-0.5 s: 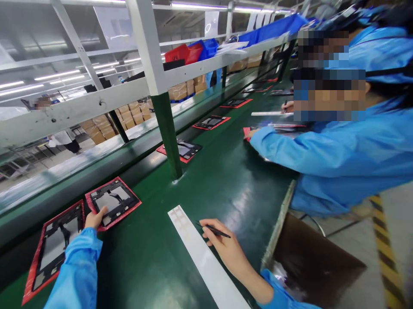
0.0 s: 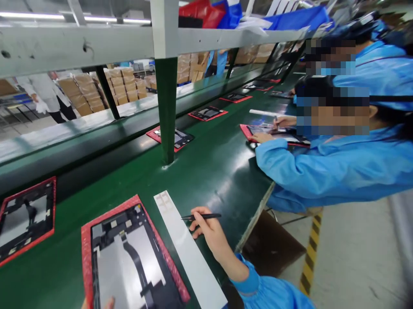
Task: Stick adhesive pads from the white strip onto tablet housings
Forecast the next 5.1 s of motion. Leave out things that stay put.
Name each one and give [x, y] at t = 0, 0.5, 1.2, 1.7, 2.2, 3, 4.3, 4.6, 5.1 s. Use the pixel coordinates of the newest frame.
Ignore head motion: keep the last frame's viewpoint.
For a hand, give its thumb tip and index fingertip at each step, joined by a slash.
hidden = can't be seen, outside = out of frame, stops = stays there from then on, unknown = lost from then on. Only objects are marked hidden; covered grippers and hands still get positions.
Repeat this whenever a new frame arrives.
tablet housing on red bubble wrap: hidden hidden [127, 244] [127, 244] [127, 244] [125, 280] stops
black tweezers: [202, 217] [191, 203] [187, 209] [186, 207] [194, 227] [188, 266] [188, 265] [188, 265] [193, 255]
small adhesive pad: hidden hidden hidden [172, 213] [173, 242] [165, 290] stops
right hand: [195, 211]/[192, 214] [182, 201]/[189, 205] [178, 207]/[184, 211] [177, 205]/[184, 208] [185, 221]/[194, 227] [174, 264]/[183, 271] [174, 263]/[182, 271] [174, 264]/[182, 273] [184, 250]/[179, 252]

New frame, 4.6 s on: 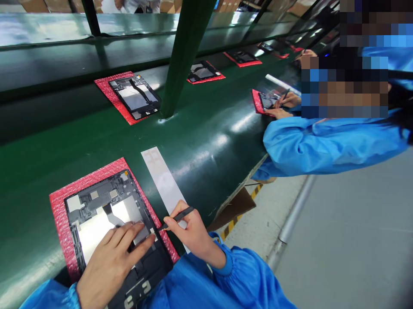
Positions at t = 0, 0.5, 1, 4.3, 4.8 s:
tablet housing on red bubble wrap: [114, 239] [111, 242] [105, 245] outside outside
tablet housing on red bubble wrap: [132, 96] [132, 96] [132, 96] [82, 108] [104, 159]
black tweezers: [177, 218] [185, 212] [159, 220] hidden [185, 204]
left hand: [131, 245]/[154, 234] [129, 244]/[155, 231] [140, 244]/[144, 229] [81, 110]/[79, 112] unknown
right hand: [164, 216]/[171, 224] [178, 207]/[171, 207] [155, 239]/[141, 211] unknown

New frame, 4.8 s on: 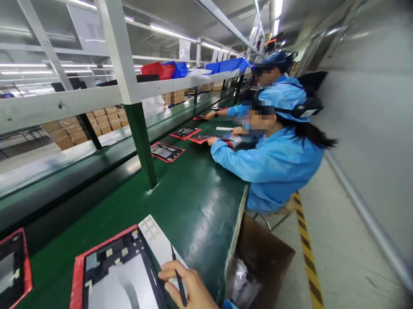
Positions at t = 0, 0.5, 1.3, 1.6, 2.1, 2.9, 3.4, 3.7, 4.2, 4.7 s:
tablet housing on red bubble wrap: [102, 247] outside [127, 307] [127, 307] [127, 307] outside outside outside outside outside
black tweezers: [179, 276] [188, 246] [170, 214] [169, 216] [169, 215] [193, 292] [192, 297] [184, 301] stops
small adhesive pad: hidden hidden hidden hidden [156, 230] outside outside outside stops
right hand: [167, 286]/[161, 275] [183, 241]/[173, 237] [162, 215]/[167, 218] [161, 218]/[167, 219] [161, 217]/[167, 219] [177, 288]/[190, 299] [178, 293]/[188, 304] [171, 297]/[180, 308] [169, 299]/outside [169, 299]/outside

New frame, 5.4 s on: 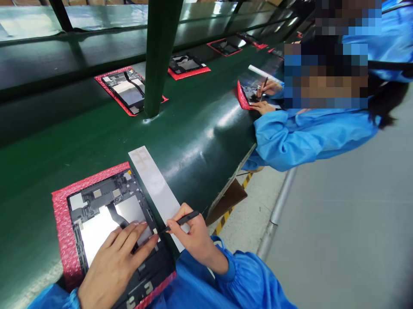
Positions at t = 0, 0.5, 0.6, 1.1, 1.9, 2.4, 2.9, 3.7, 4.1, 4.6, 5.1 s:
tablet housing on red bubble wrap: [114, 237] [114, 238] [114, 238] [115, 239] [126, 238] hidden hidden outside outside stops
tablet housing on red bubble wrap: [129, 90] [129, 90] [129, 90] [129, 90] [129, 90] [129, 90] [129, 90] [129, 90] [103, 97] [115, 162] [131, 243]
black tweezers: [180, 221] [186, 216] [188, 219] [159, 220] [182, 215] [178, 218] [189, 207] [193, 191] [195, 190] [210, 187] [197, 165]
left hand: [139, 249]/[157, 235] [134, 245]/[157, 232] [139, 249]/[158, 237] [142, 243]/[150, 227] [150, 242]/[158, 235] unknown
right hand: [168, 218]/[173, 227] [175, 212]/[169, 209] [177, 217]/[168, 210] [157, 239]/[143, 209] [168, 224]/[163, 204] [175, 231]/[165, 222] [179, 208]/[169, 205] [185, 187]/[178, 183] [188, 187]/[181, 184] [205, 182]/[194, 180] [188, 160]/[190, 164]

